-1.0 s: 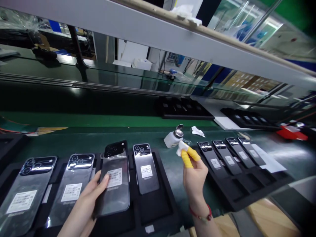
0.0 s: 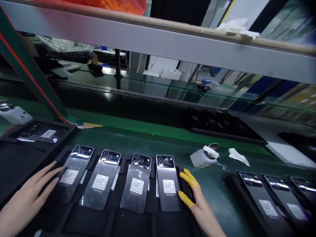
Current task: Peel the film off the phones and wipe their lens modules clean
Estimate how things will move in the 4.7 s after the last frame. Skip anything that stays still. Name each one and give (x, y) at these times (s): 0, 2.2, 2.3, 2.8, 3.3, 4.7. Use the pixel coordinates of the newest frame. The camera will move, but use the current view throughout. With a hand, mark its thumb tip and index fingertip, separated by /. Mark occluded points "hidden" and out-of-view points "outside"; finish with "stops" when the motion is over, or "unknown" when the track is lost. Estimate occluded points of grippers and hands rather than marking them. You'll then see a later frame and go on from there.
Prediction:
clear plastic protective films: hidden (119, 196) (122, 195) (105, 113) (160, 195) (195, 191)
black foam phone tray: (116, 197) (138, 203) stops
left hand: (54, 177)/(63, 167) (97, 201)/(126, 202) (105, 207)/(122, 211) (101, 120)/(99, 122) (140, 198)/(160, 205) (183, 206)/(192, 209)
right hand: (181, 190)/(180, 175) outside/(140, 233) outside/(144, 232) outside outside outside

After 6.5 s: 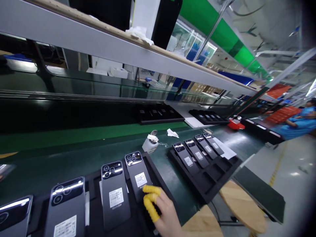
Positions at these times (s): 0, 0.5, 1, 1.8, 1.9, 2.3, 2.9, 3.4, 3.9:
small white cleaning wipe: (153, 138) (152, 140) (131, 146) outside (36, 215) (40, 214) (29, 233) (41, 225) (50, 227)
black foam phone tray: (94, 207) (83, 227) (108, 219) (109, 226) stops
right hand: (150, 199)/(145, 198) (157, 142)/(155, 142) (129, 153)/(128, 151) (38, 230)/(24, 230) (47, 219)/(35, 217) (51, 215)/(41, 214) (62, 212)/(38, 223) (59, 210)/(46, 221) (76, 206)/(48, 224)

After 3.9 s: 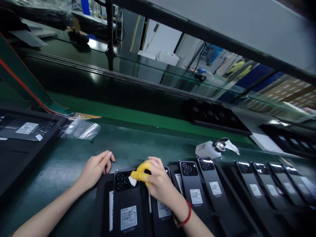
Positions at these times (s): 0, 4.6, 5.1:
small white cleaning wipe: (133, 180) (130, 172) (130, 172)

